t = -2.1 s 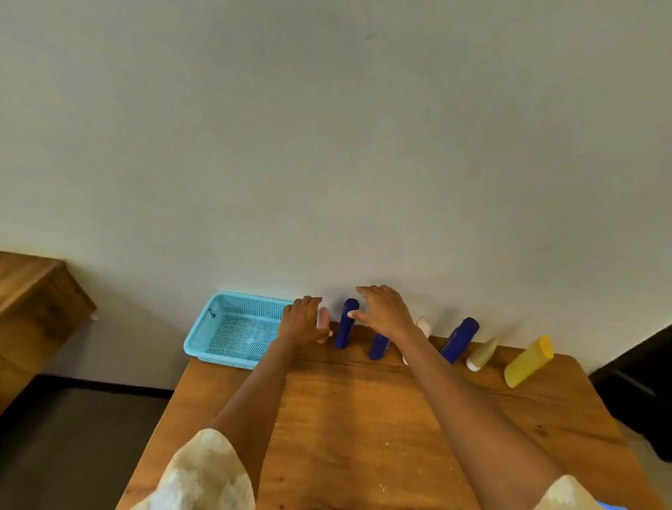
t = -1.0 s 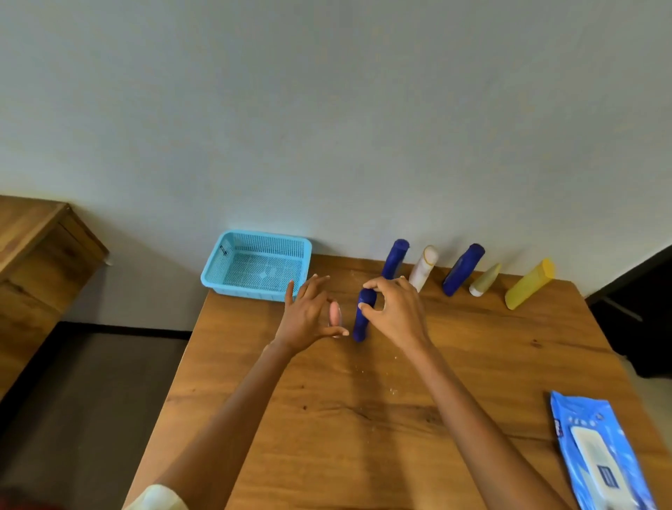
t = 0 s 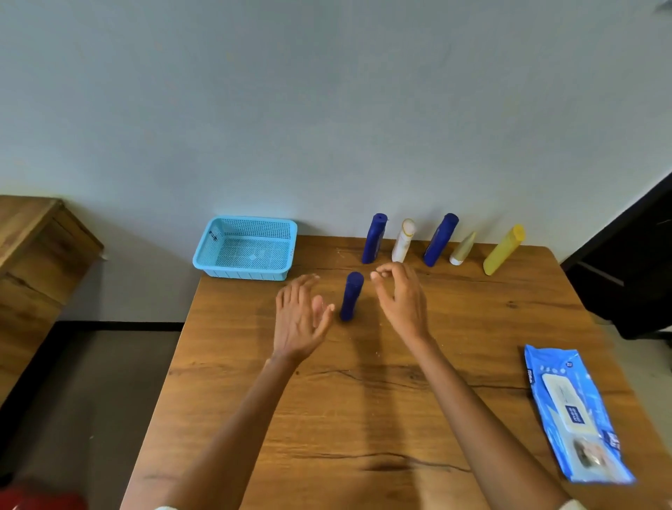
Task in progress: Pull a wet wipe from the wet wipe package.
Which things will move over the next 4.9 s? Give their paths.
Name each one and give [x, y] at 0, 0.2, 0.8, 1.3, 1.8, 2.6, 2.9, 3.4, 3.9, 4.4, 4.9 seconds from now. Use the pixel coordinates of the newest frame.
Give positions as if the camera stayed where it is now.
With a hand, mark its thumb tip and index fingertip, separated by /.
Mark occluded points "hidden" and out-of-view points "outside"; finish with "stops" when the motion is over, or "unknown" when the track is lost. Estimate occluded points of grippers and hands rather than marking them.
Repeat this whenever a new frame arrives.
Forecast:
blue wet wipe package: [573, 414] [573, 414] [573, 414] [573, 414] [571, 419] [535, 400] [539, 418] [528, 404] [534, 411] [535, 408] [537, 422]
left hand: [332, 303]/[318, 280] [391, 325]/[383, 313] [442, 287]/[443, 277] [500, 314]/[507, 304] [551, 408]/[559, 383] [539, 423]/[520, 358] [538, 420]/[517, 350] [510, 388]/[499, 337] [523, 403]/[524, 356] stops
right hand: [373, 274]/[378, 272] [404, 285]/[406, 289] [452, 281]/[455, 272] [519, 321]/[521, 308] [566, 412]/[591, 413] [528, 390]/[552, 380] [530, 380]/[539, 390] [537, 393]/[531, 384] [523, 389]/[534, 387] [538, 377]/[542, 378] [551, 379]/[546, 378]

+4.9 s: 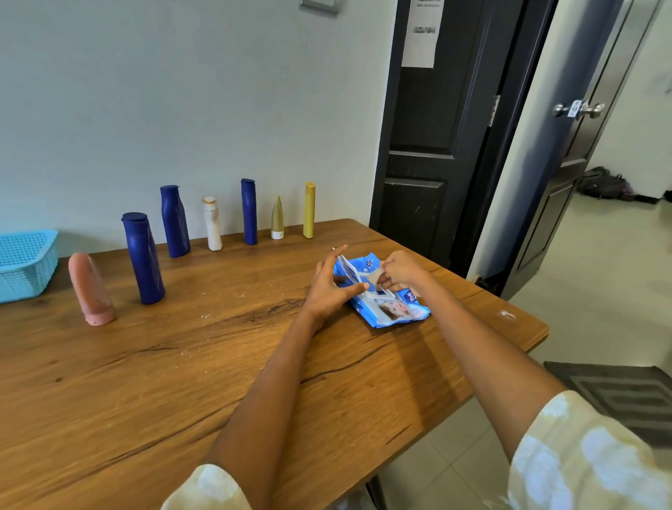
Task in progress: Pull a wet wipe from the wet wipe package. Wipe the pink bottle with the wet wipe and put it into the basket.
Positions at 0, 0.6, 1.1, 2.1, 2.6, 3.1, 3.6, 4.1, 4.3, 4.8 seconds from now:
pink bottle: [91, 289] [91, 289] [91, 289] [91, 289] [91, 289] [91, 289] [88, 288] [62, 269] [8, 215] outside
white wet wipe: [376, 277] [378, 274] [381, 269] [397, 252] [378, 239] [221, 247] [145, 242] [118, 207] [82, 181] [42, 153]
left hand: [367, 285]/[346, 244] [372, 287]/[350, 243] [378, 290]/[353, 247] [388, 294]/[383, 286] [357, 266]/[352, 261] [189, 271]/[196, 260] [106, 316]/[53, 272] [91, 293]/[81, 271] [36, 236]/[52, 226] outside/[13, 180]
right hand: [379, 264]/[378, 272] [384, 261]/[382, 265] [375, 266]/[379, 269] [403, 236]/[398, 246] [368, 238]/[366, 237] [207, 227]/[210, 245] [147, 232]/[138, 229] [108, 203]/[120, 194] [78, 176]/[82, 160] [50, 156]/[51, 145]

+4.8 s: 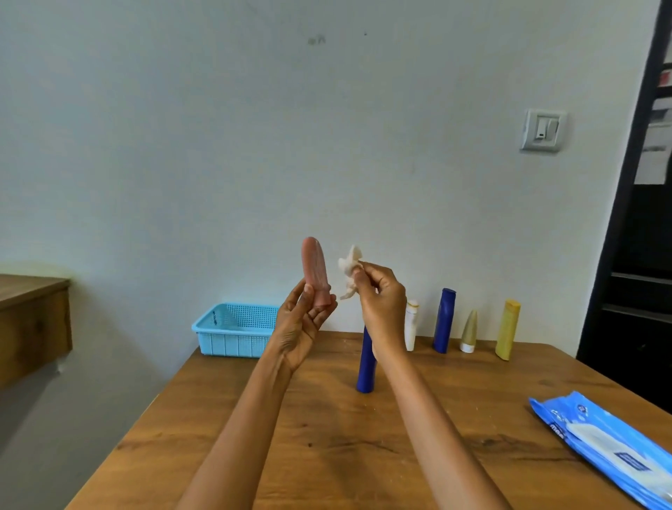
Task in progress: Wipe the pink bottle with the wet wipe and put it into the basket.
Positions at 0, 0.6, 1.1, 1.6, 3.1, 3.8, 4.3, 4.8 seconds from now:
pink bottle: [315, 271] [338, 266] [344, 274] [348, 281] [343, 265] [352, 275] [348, 275] [345, 278]
white wet wipe: [351, 266] [346, 289] [351, 261] [351, 265] [360, 279] [365, 282] [363, 284] [353, 287]
left hand: [316, 283]/[320, 279] [329, 281]/[340, 283] [344, 288]/[342, 281] [342, 290]/[338, 286] [341, 276]/[347, 279] [350, 283]/[353, 287] [348, 283]/[353, 289] [342, 286]/[351, 293]
right hand: [356, 269]/[355, 261] [351, 283]/[347, 277] [358, 276]/[355, 257] [359, 280]/[357, 256] [359, 274]/[359, 266] [367, 277]/[365, 267] [367, 279]/[363, 268] [354, 285]/[349, 277]

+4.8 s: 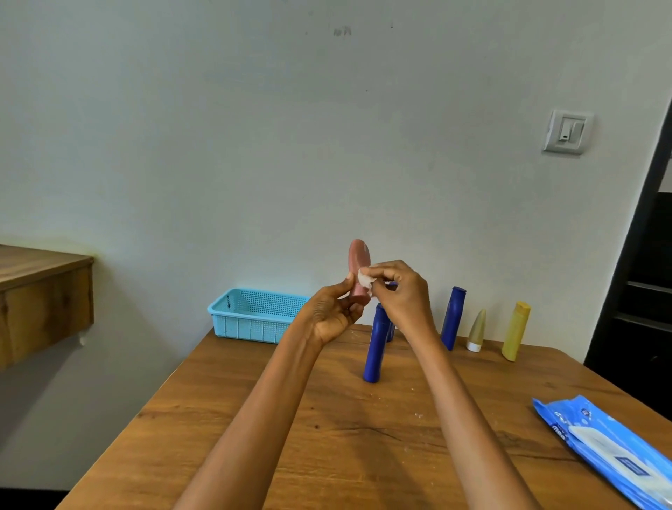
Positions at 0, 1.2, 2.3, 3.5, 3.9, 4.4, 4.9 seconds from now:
pink bottle: [359, 270] [380, 277] [365, 282] [371, 276] [366, 275] [360, 275] [369, 277]
white wet wipe: [366, 279] [388, 266] [367, 260] [384, 261] [383, 294] [369, 282] [375, 260]
left hand: [356, 278]/[365, 285] [378, 283]/[383, 291] [366, 284]/[369, 291] [370, 286]/[368, 288] [363, 285]/[361, 287] [358, 282]/[359, 288] [364, 281]/[362, 283]
right hand: [368, 277]/[364, 269] [400, 267]/[391, 258] [371, 276]/[371, 254] [385, 271]/[388, 248] [392, 280]/[383, 273] [371, 285]/[364, 273] [378, 275]/[376, 252]

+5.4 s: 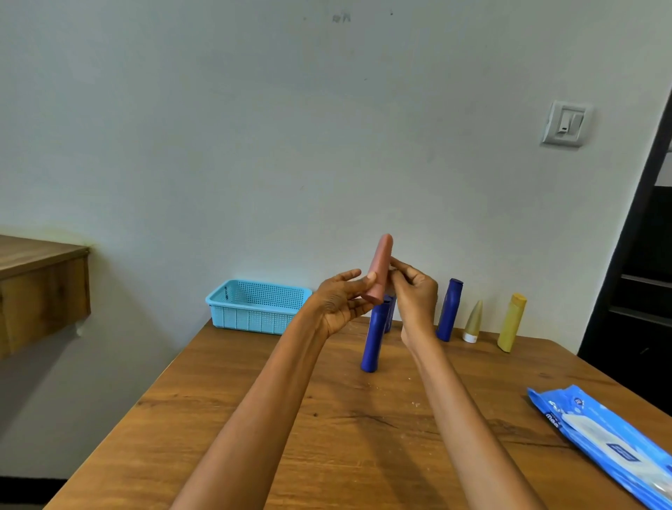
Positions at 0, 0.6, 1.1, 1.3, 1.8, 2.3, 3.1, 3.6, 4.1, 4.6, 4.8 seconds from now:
pink bottle: [379, 268] [369, 256] [381, 251] [379, 249] [366, 241] [358, 248] [370, 255] [371, 260] [371, 262] [369, 267] [382, 275]
white wet wipe: [392, 268] [396, 263] [400, 258] [404, 261] [378, 251] [365, 255] [362, 257] [378, 247] [392, 252] [373, 272] [411, 244]
left hand: [375, 278]/[365, 273] [368, 273]/[346, 250] [376, 277]/[376, 263] [380, 277]/[371, 256] [366, 261]/[360, 247] [358, 268]/[353, 259] [367, 275]/[357, 267] [368, 274]/[368, 271] [365, 276]/[366, 274] [363, 281]/[360, 276] [374, 287]/[370, 281]
right hand: [393, 268]/[392, 256] [375, 257]/[377, 254] [391, 254]/[394, 249] [393, 255]/[398, 250] [379, 257]/[383, 240] [365, 262]/[365, 243] [368, 265]/[368, 252] [380, 258]/[386, 243] [398, 255]/[397, 244] [383, 267]/[378, 271] [416, 255]/[413, 241]

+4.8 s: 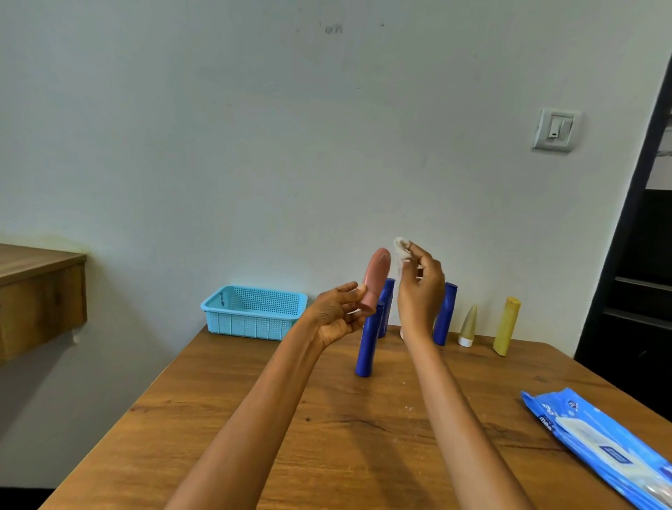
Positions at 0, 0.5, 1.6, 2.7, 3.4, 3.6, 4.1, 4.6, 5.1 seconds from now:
pink bottle: [375, 280] [367, 277] [361, 267] [365, 268] [354, 269] [356, 270] [348, 264] [329, 259] [329, 250]
white wet wipe: [402, 249] [357, 285] [357, 271] [376, 287] [360, 277] [373, 271] [360, 274] [325, 248] [323, 227]
left hand: [367, 291]/[363, 286] [362, 294]/[353, 286] [357, 288]/[346, 278] [362, 287]/[352, 272] [351, 281]/[351, 274] [356, 282]/[356, 277] [347, 277]/[340, 276] [331, 265]/[332, 263] [330, 256]/[335, 262]
right hand: [407, 259]/[405, 246] [370, 274]/[368, 287] [355, 285]/[349, 270] [378, 280]/[376, 295] [366, 274]/[363, 272] [384, 268]/[378, 263] [375, 270]/[362, 268] [338, 245]/[325, 240] [334, 225]/[325, 220]

